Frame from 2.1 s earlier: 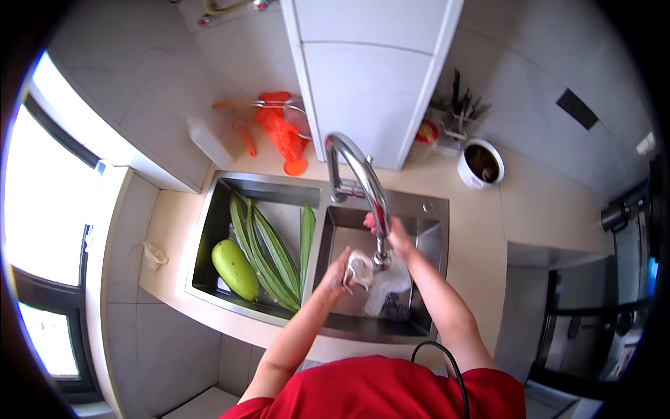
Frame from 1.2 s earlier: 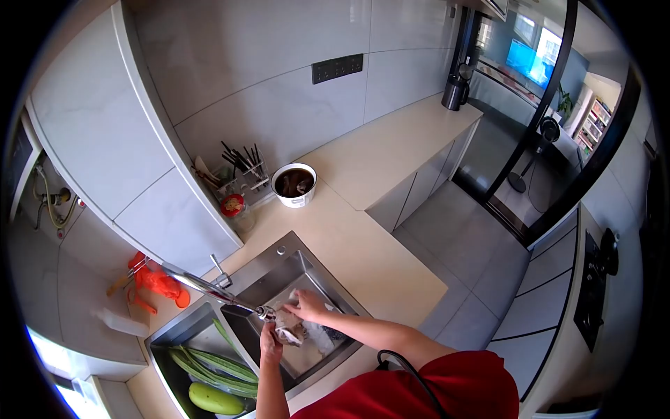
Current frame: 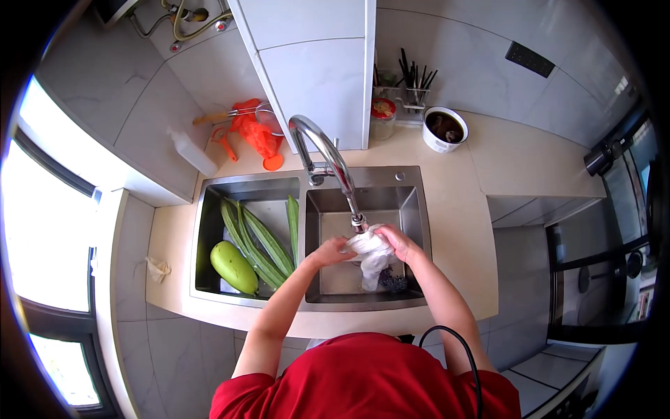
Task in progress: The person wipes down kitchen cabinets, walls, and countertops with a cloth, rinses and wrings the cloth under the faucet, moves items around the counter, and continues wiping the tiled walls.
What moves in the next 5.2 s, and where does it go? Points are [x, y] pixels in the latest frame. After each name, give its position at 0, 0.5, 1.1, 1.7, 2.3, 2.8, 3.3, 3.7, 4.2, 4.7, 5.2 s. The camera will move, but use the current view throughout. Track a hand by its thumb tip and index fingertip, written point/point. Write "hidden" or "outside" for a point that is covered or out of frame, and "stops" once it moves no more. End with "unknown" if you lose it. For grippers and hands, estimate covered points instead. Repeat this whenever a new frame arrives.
white cleaning cloth: [371, 249] [358, 261] [357, 252] [355, 248] [348, 241] [350, 250] [356, 244] [353, 243] [344, 229] [342, 235] [356, 245]
left hand: [353, 255]/[350, 248] [352, 227]/[363, 232] [339, 224]/[354, 230] [348, 228]/[357, 233] [346, 228]/[352, 230] [349, 231]/[358, 237] [345, 220]/[353, 227] [345, 230]/[355, 235] [333, 216]/[340, 222] [339, 223]/[350, 225] [346, 220]/[351, 218]
right hand: [376, 231]/[371, 233] [360, 223]/[363, 222] [357, 236]/[354, 236] [343, 226]/[351, 225] [343, 231]/[347, 236] [363, 216]/[361, 218] [356, 223]/[362, 220] [349, 224]/[355, 228] [346, 232]/[348, 230] [341, 217]/[347, 219] [359, 214]/[364, 213]

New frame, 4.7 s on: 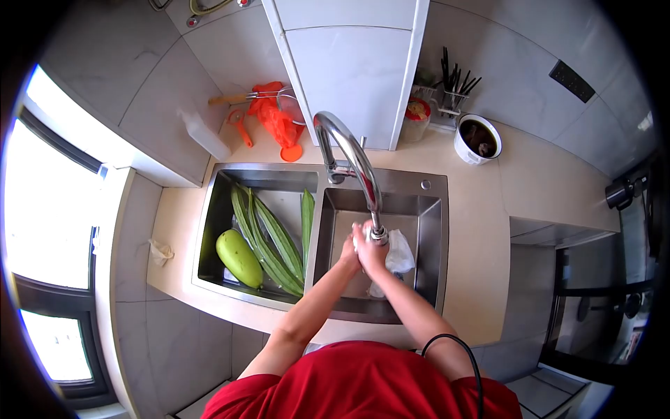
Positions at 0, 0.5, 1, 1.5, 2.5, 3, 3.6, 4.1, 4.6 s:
white cleaning cloth: [358, 243] [372, 255] [359, 249] [360, 244] [365, 230] [352, 242] [363, 244] [379, 263] [373, 257]
chrome faucet lever: [363, 144] [363, 144] [363, 144] [363, 144] [363, 144] [363, 144] [359, 158] [369, 153] [369, 153]
left hand: [356, 228]/[367, 232] [365, 227]/[369, 225] [353, 224]/[367, 233] [368, 227]/[374, 220] [369, 232]/[366, 225] [343, 232]/[348, 229] [365, 236]/[368, 237] [380, 236]/[384, 238] [372, 235]/[380, 232]
right hand: [360, 226]/[365, 228] [379, 223]/[384, 222] [355, 242]/[346, 249] [350, 255]/[350, 256] [382, 225]/[380, 225] [357, 241]/[355, 235] [357, 127]/[348, 130] [392, 240]/[383, 242] [371, 248]/[376, 238]

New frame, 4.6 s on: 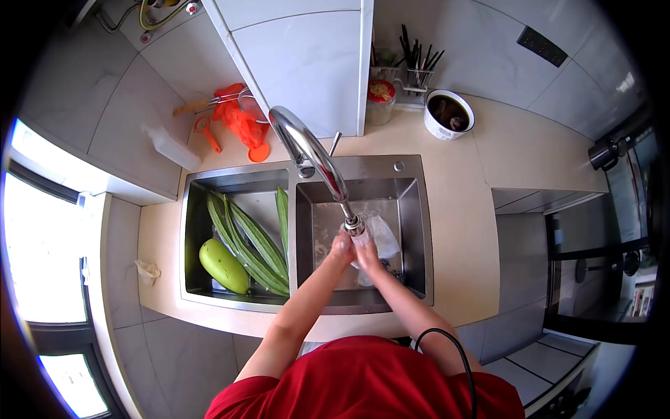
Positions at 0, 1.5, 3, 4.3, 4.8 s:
left hand: [351, 225]/[358, 221] [354, 229]/[368, 228] [341, 231]/[355, 236] [357, 239]/[363, 237] [340, 238]/[337, 231]
right hand: [350, 239]/[354, 227] [361, 225]/[363, 216] [368, 219]/[366, 216] [355, 220]/[355, 209] [369, 218]/[367, 218]

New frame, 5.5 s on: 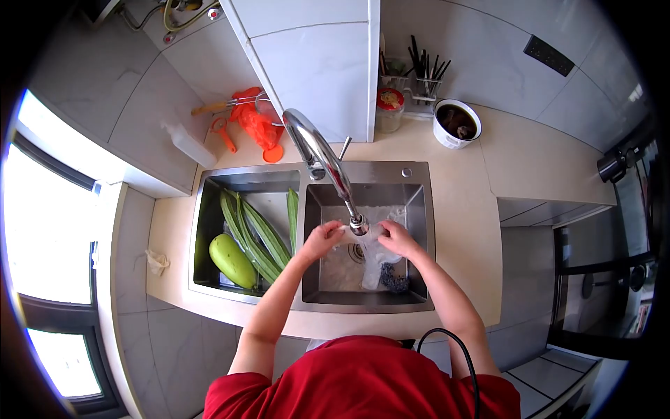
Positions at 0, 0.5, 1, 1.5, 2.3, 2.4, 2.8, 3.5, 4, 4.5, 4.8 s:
white cleaning cloth: [362, 238] [360, 252] [363, 249] [367, 252] [366, 243] [364, 245] stops
left hand: [342, 233]/[344, 231] [366, 244]/[367, 236] [354, 239]/[367, 247] [367, 238]/[375, 239] [354, 242]/[351, 232] [364, 248]/[363, 235] [362, 241]/[365, 238] [351, 238]/[354, 239] [350, 243]/[355, 237] [351, 246]/[353, 237] [363, 238]/[365, 227]
right hand: [379, 238]/[380, 230] [360, 249]/[356, 238] [375, 222]/[370, 222] [370, 223]/[373, 221] [375, 220]/[369, 228] [368, 222]/[363, 228] [367, 225]/[363, 228] [357, 258]/[354, 247] [366, 249]/[363, 232] [373, 237]/[369, 236] [366, 243]/[364, 232]

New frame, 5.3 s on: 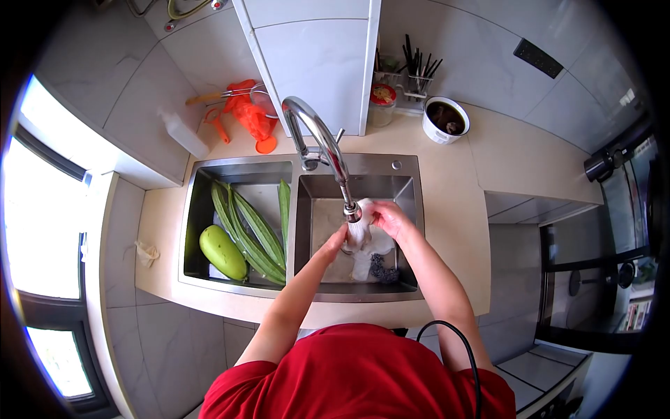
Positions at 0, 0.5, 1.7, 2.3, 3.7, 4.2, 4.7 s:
left hand: [347, 223]/[358, 228] [347, 213]/[363, 217] [363, 221]/[367, 209] [345, 229]/[346, 222] [340, 224]/[343, 225] [339, 216]/[343, 215] [340, 223]/[343, 220]
right hand: [369, 205]/[365, 205] [363, 231]/[362, 225] [343, 243]/[345, 245] [361, 231]/[365, 231] [366, 228]/[365, 226] [362, 242]/[368, 227] [370, 224]/[367, 215]

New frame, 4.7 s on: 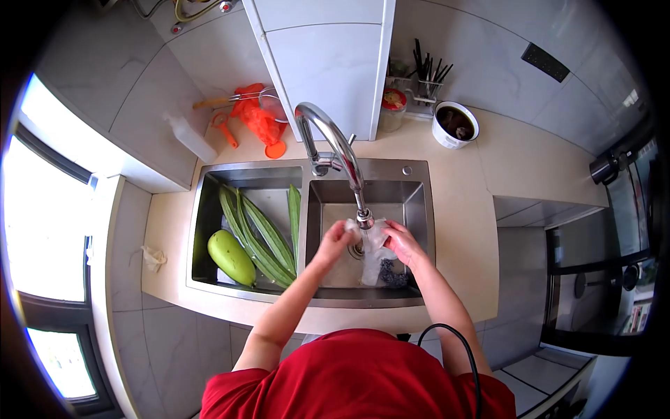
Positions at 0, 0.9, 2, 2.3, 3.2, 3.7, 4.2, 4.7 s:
white cleaning cloth: [370, 236] [355, 235] [349, 241] [339, 245] [342, 264] [360, 270] [349, 253] [351, 257]
left hand: [352, 230]/[355, 226] [355, 220]/[371, 226] [331, 219]/[354, 235] [340, 222]/[343, 209] [343, 235]/[350, 224] [362, 247]/[352, 241] [326, 236]/[328, 229] [321, 246]/[325, 242]
right hand: [381, 230]/[378, 221] [370, 249]/[357, 246] [348, 240]/[341, 245] [337, 248]/[333, 258] [339, 263]/[338, 280] [349, 277]/[360, 272] [371, 247]/[359, 242] [391, 243]/[383, 239]

